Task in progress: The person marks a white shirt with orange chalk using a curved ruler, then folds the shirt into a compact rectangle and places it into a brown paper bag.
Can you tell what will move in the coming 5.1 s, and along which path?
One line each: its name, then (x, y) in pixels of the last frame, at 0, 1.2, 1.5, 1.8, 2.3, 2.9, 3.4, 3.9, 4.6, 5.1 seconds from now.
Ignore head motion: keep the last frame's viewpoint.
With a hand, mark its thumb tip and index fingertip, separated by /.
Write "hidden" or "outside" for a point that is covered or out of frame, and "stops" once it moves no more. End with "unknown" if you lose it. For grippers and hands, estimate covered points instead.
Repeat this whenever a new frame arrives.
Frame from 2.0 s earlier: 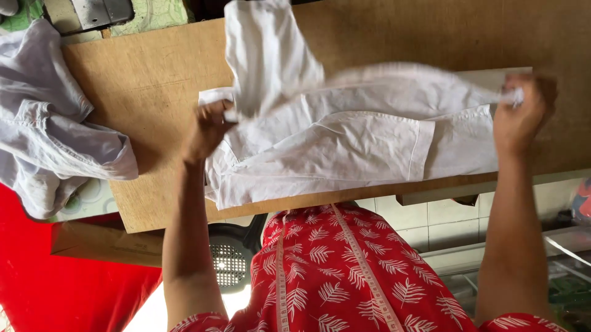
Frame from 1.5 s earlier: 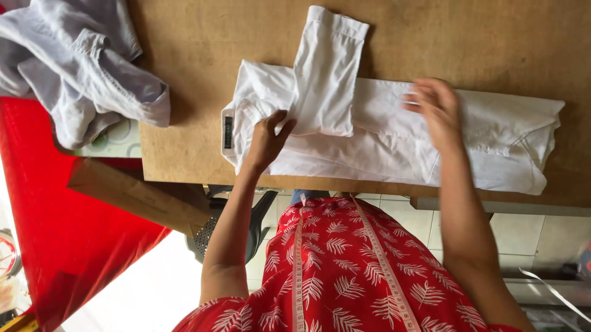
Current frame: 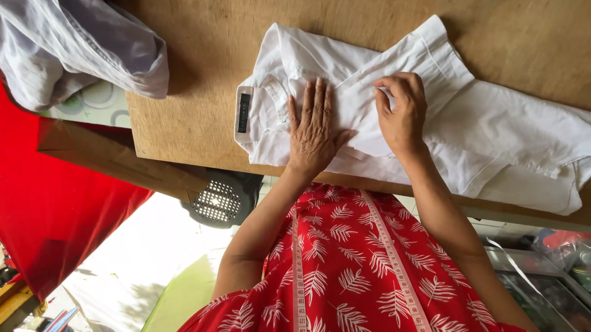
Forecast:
white shirt: (406, 129) (430, 133) (441, 141) (455, 146) (433, 142) (411, 141) (414, 142) (409, 147) (464, 165) (450, 136)
left hand: (357, 133)/(330, 86) (320, 124)/(316, 108) (308, 132)/(316, 122) (300, 127)/(315, 117) (290, 128)/(303, 130) (339, 170)/(340, 164) (297, 171)/(300, 165) (298, 205)/(290, 198) (247, 174)/(236, 170) (324, 115)/(322, 103)
right hand: (375, 88)/(376, 82) (459, 95)/(475, 78) (395, 286)/(390, 270) (384, 304)/(381, 296) (366, 286)/(357, 283) (351, 257)/(340, 255) (353, 254)/(344, 252) (346, 260)/(337, 259) (379, 247)/(372, 246) (532, 145)/(544, 137)

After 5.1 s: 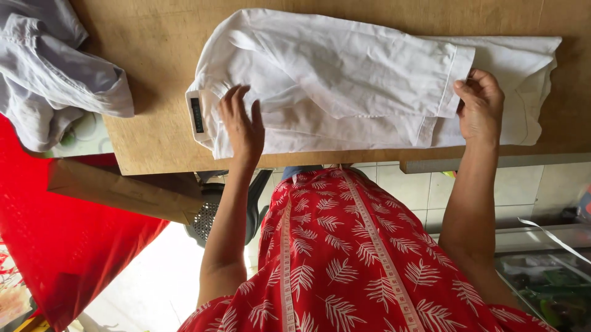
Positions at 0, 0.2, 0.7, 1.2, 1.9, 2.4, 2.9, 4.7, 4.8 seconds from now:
white shirt: (369, 90) (375, 88) (373, 90) (371, 94) (369, 99) (366, 98) (363, 91) (306, 105) (306, 105)
left hand: (252, 97)/(246, 86) (249, 41)/(236, 19) (239, 77)/(237, 78) (250, 94)/(257, 88) (351, 93)/(342, 60) (420, 113)/(415, 72) (433, 114)/(420, 73) (279, 209)/(279, 216) (271, 236)/(272, 239)
right hand: (456, 83)/(464, 73) (456, 84)/(467, 72) (381, 211)/(370, 207) (432, 109)/(440, 96) (496, 100)/(526, 85) (499, 96)/(545, 96) (532, 96)/(546, 81) (378, 85)/(380, 60) (377, 85)/(379, 59)

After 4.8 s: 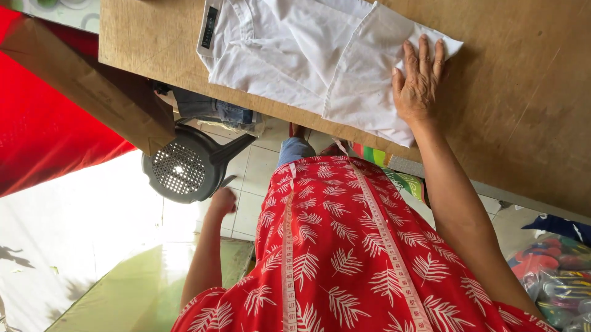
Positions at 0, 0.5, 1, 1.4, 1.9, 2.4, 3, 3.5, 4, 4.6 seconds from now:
white shirt: (321, 63) (326, 57) (322, 55) (324, 50) (326, 52) (336, 49) (305, 52) (281, 43) (278, 41) (281, 37)
left hand: (235, 189)/(234, 193) (342, 131)/(346, 131) (223, 206)/(213, 200) (301, 107)/(309, 99) (375, 57)/(373, 13) (365, 148)/(366, 77) (306, 116)/(311, 94) (268, 83)/(279, 91) (260, 83)/(275, 95) (164, 124)/(144, 131)
right hand: (395, 67)/(406, 42) (397, 66)/(408, 40) (396, 65)/(407, 40) (389, 73)/(400, 44) (414, 98)/(442, 92) (407, 93)/(437, 76) (365, 65)/(358, 33) (342, 30)/(365, 37) (268, 28)/outside (267, 27)/outside

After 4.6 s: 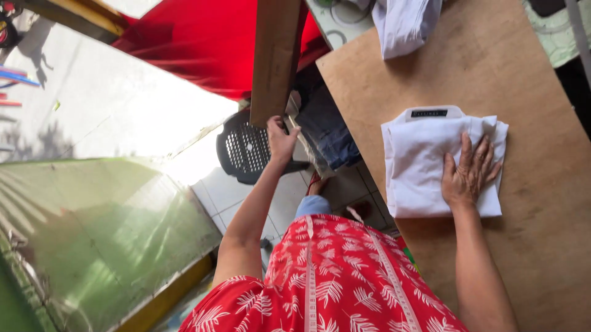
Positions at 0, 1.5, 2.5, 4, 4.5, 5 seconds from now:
brown paper bag: (275, 55) (259, 33) (193, 143) (354, 185) (279, 250) (289, 261)
left hand: (298, 126)/(280, 116) (267, 79)/(239, 40) (130, 186)/(134, 168) (284, 149)/(329, 117) (180, 208)/(231, 168) (206, 207)/(258, 187)
right hand: (447, 153)/(466, 133) (455, 147)/(469, 126) (366, 194)/(363, 164) (421, 198)/(451, 172) (434, 165)/(433, 108) (432, 162)/(443, 143)

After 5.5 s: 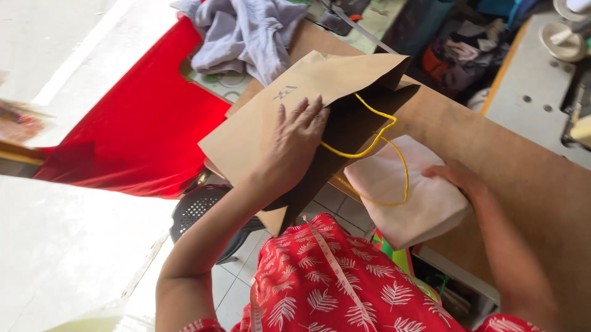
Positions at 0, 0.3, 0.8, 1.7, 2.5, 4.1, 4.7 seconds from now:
white shirt: (406, 191) (535, 199) (421, 192) (432, 134) (301, 183) hidden hidden
brown paper bag: (305, 129) (331, 121) (341, 127) (354, 135) (300, 174) hidden (219, 220)
left hand: (312, 140)/(327, 110) (363, 148)/(374, 122) (374, 150)/(391, 125) (410, 162)/(417, 151) (241, 160)/(242, 154) unknown
right hand: (420, 175)/(426, 165) (546, 202)/(579, 204) (462, 206)/(463, 206) (406, 155)/(417, 152) (364, 191)/(371, 159) (403, 216)/(393, 214) (406, 240)/(399, 230)

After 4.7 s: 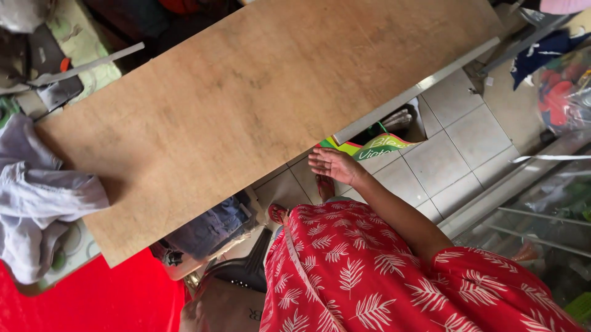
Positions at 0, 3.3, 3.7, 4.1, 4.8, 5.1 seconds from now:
brown paper bag: (226, 309) hidden hidden (270, 292) stops
long plywood board: (268, 101) hidden (302, 85) (317, 99) (370, 106) (407, 103)
right hand: (321, 152)/(312, 150) (377, 127)/(379, 125) (391, 107)/(388, 108) (404, 105)/(407, 105) (472, 126)/(475, 111) (510, 133)/(515, 117)

